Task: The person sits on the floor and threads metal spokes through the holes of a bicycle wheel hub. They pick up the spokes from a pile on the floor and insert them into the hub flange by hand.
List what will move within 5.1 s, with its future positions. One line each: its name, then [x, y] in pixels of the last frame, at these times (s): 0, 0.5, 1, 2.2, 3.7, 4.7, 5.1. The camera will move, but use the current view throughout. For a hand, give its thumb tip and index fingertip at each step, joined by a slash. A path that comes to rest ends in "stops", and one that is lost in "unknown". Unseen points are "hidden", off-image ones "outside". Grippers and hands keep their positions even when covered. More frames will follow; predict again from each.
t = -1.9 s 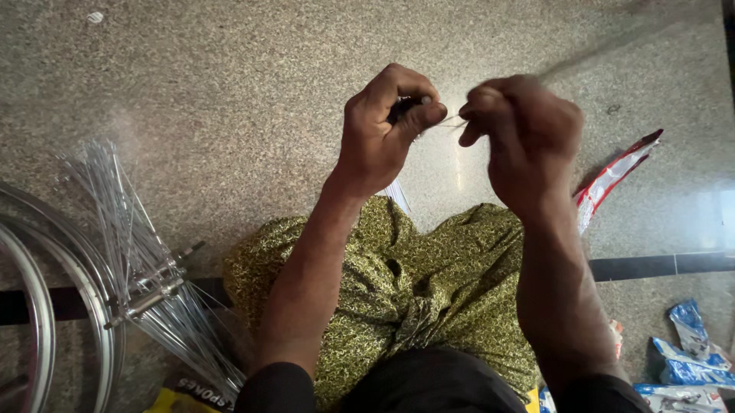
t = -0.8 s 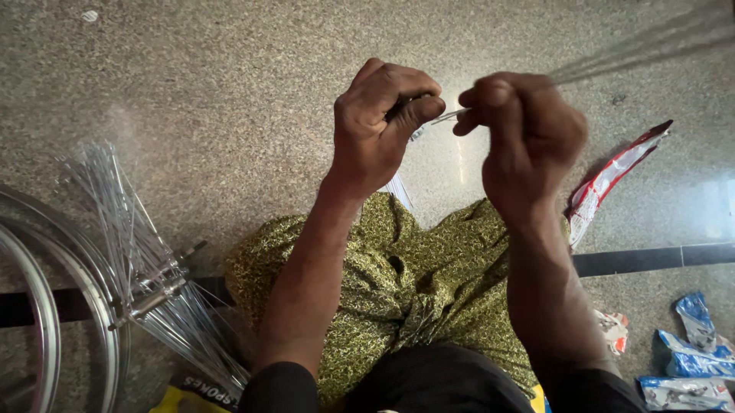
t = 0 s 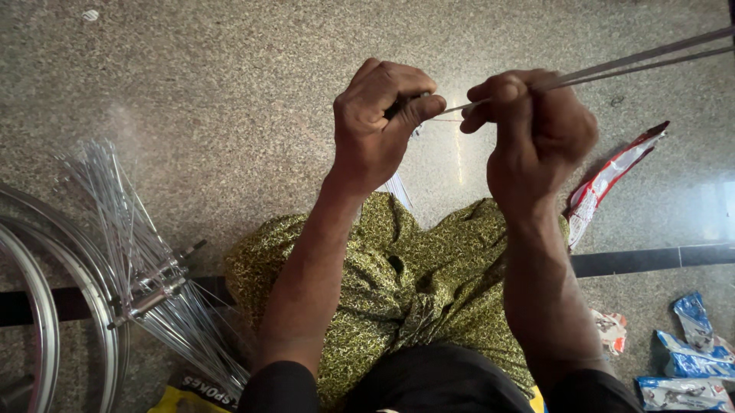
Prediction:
silver bicycle wheel hub: [408, 122] [408, 131] [410, 132] [409, 128] [380, 123] [379, 130] [371, 126]
small bunch of metal spokes: [580, 77] [549, 83] [567, 68] [497, 78] [521, 58] [403, 77] hidden
left hand: [442, 103]/[429, 97] [440, 107]/[438, 94] [439, 104]/[437, 93] [419, 95]/[428, 90] [379, 96]/[396, 92] [379, 96]/[396, 93] [371, 98]/[391, 92]
right hand: [515, 80]/[491, 95] [504, 65]/[484, 83] [525, 71]/[497, 86] [474, 83]/[456, 64] [489, 83]/[485, 74] [413, 91]/[415, 81] [353, 173]/[377, 102]

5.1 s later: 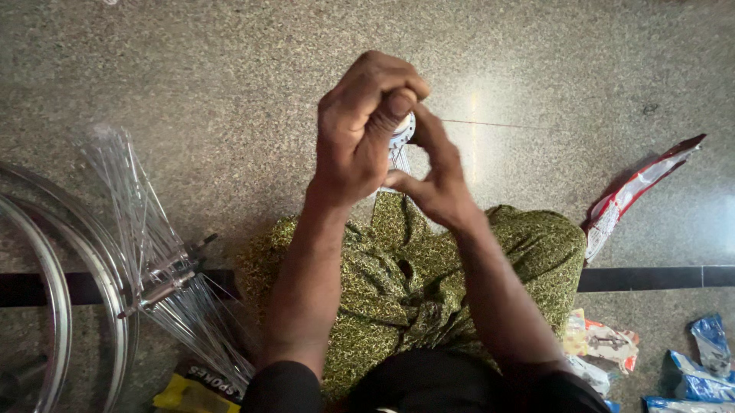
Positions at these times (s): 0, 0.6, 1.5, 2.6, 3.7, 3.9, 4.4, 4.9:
silver bicycle wheel hub: [401, 128] [382, 142] [576, 135] [568, 244] [329, 91] [327, 84] [357, 97] [372, 117]
thick bundle of metal spokes: hidden hidden [445, 176] [445, 176] [404, 132] [405, 142] [471, 103] [503, 111]
left hand: [404, 100]/[423, 94] [377, 111]/[398, 102] [534, 210]/[534, 194] [636, 97]/outside [235, 100]/[201, 91] [240, 84]/[220, 91] [264, 101]/[260, 95] [267, 116]/[276, 96]
right hand: [377, 174]/[406, 102] [369, 178]/[366, 141] [608, 204]/[608, 154] [697, 88]/[627, 101] [399, 141]/[402, 123] [407, 131]/[408, 126] [469, 94]/[456, 98] [485, 121]/[479, 118]

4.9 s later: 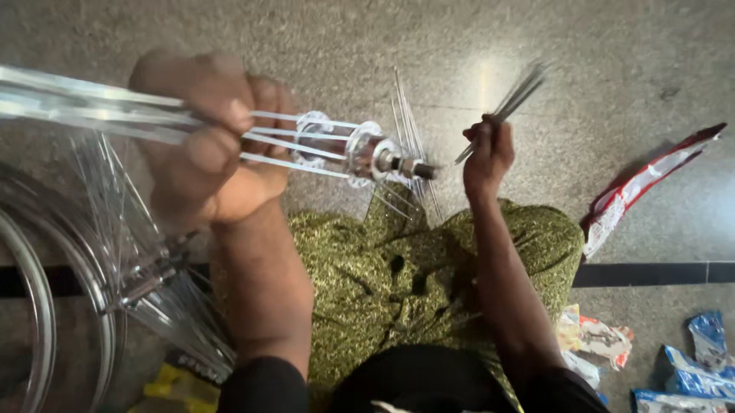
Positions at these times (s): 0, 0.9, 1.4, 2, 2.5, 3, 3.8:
silver bicycle wheel hub: [339, 148] [376, 198] [392, 194] [387, 207] [398, 200] [375, 205] [388, 230]
thick bundle of metal spokes: [501, 112] [529, 237] [581, 254] [580, 165] [512, 123] [651, 236] [587, 274]
left hand: [224, 150]/[233, 129] [294, 163]/[302, 144] [312, 161]/[321, 139] [328, 166]/[331, 147] [340, 151]/[342, 139] [289, 170]/[295, 157] [289, 189]/[294, 172]
right hand: [483, 122]/[477, 118] [517, 239]/[504, 233] [569, 237]/[558, 228] [541, 187]/[523, 182] [487, 140]/[464, 131] [577, 175]/[562, 170] [610, 361]/[617, 312]

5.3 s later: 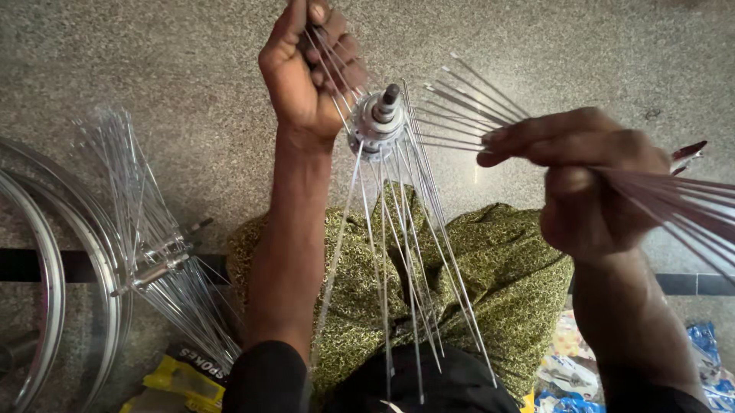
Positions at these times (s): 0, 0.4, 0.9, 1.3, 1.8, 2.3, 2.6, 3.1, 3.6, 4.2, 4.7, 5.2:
silver bicycle wheel hub: [377, 123] [373, 134] [374, 135] [372, 135] [371, 132] [372, 132] [373, 131] [372, 130] [372, 133] [392, 104] [400, 105] [399, 102]
thick bundle of metal spokes: [580, 163] [577, 163] [569, 161] [560, 159] [560, 153] [544, 151] [489, 142] [573, 117] [567, 109] [661, 174] [593, 159] [597, 154]
left hand: outside/[313, 36] outside/[313, 35] outside/[317, 37] outside/[316, 36] outside/[314, 31] outside/[314, 33] outside/[316, 33] outside/[313, 31] outside/[312, 33] [249, 6]/[282, 43] [261, 16]/[294, 50] [262, 17]/[296, 50]
right hand: [577, 168]/[541, 156] [560, 170]/[525, 164] [544, 170]/[509, 166] [541, 142]/[519, 162] [529, 155]/[506, 157] [520, 149]/[499, 157] [453, 137]/[464, 145] [561, 112]/[533, 96] [518, 105]/[505, 105] [705, 177]/[669, 158] [584, 152]/[557, 135] [587, 144]/[563, 127]

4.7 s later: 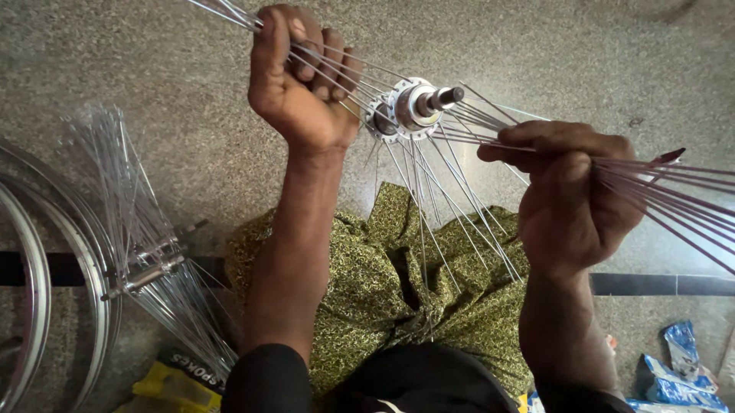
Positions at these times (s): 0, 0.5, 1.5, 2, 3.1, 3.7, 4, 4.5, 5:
silver bicycle wheel hub: [402, 111] [402, 108] [407, 107] [406, 105] [408, 98] [408, 103] stops
thick bundle of metal spokes: [591, 164] [595, 159] [583, 126] [586, 118] [594, 249] [561, 185] [555, 166] [545, 150] [588, 161]
left hand: [267, 22]/[299, 56] [269, 23]/[301, 56] [271, 28]/[303, 58] [277, 27]/[306, 57] [283, 51]/[310, 71] [287, 52]/[313, 69] [287, 49]/[315, 73] [292, 47]/[315, 62] [298, 43]/[320, 59]
right hand: [584, 157]/[557, 141] [585, 150]/[562, 133] [572, 118]/[542, 113] [576, 105]/[548, 99] [690, 263]/[625, 241] [551, 193]/[514, 186] [541, 178]/[506, 171] [515, 160]/[499, 173] [681, 153]/[620, 148]

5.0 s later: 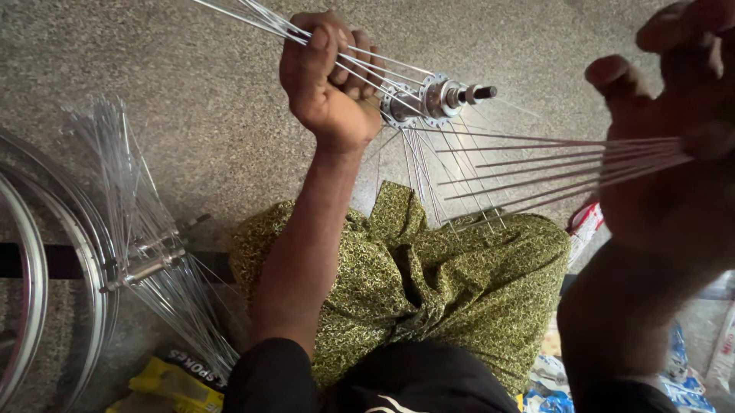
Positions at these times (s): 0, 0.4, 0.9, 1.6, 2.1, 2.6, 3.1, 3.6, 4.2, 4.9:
silver bicycle wheel hub: [419, 102] [419, 101] [419, 96] [385, 83] [410, 91] [411, 94] [414, 93] [414, 98] [411, 116] [417, 114]
thick bundle of metal spokes: [609, 158] [628, 139] [430, 278] [635, 238] [598, 192] [589, 170] [601, 169] [489, 143] [611, 225] [703, 185]
left hand: [316, 35]/[336, 52] [314, 33]/[335, 52] [322, 47]/[339, 52] [310, 50]/[317, 48] [289, 65]/[306, 72] [288, 54]/[314, 65] [289, 56]/[318, 63] [296, 58]/[318, 63] [318, 54]/[336, 65] [314, 42]/[333, 48]
right hand: [702, 153]/[641, 146] [680, 175]/[643, 163] [436, 301]/[425, 300] [607, 240]/[583, 238] [579, 203]/[557, 181] [587, 174]/[558, 154] [597, 169]/[567, 149] [466, 173]/[460, 164] [591, 256]/[574, 252] [734, 239]/[697, 221]

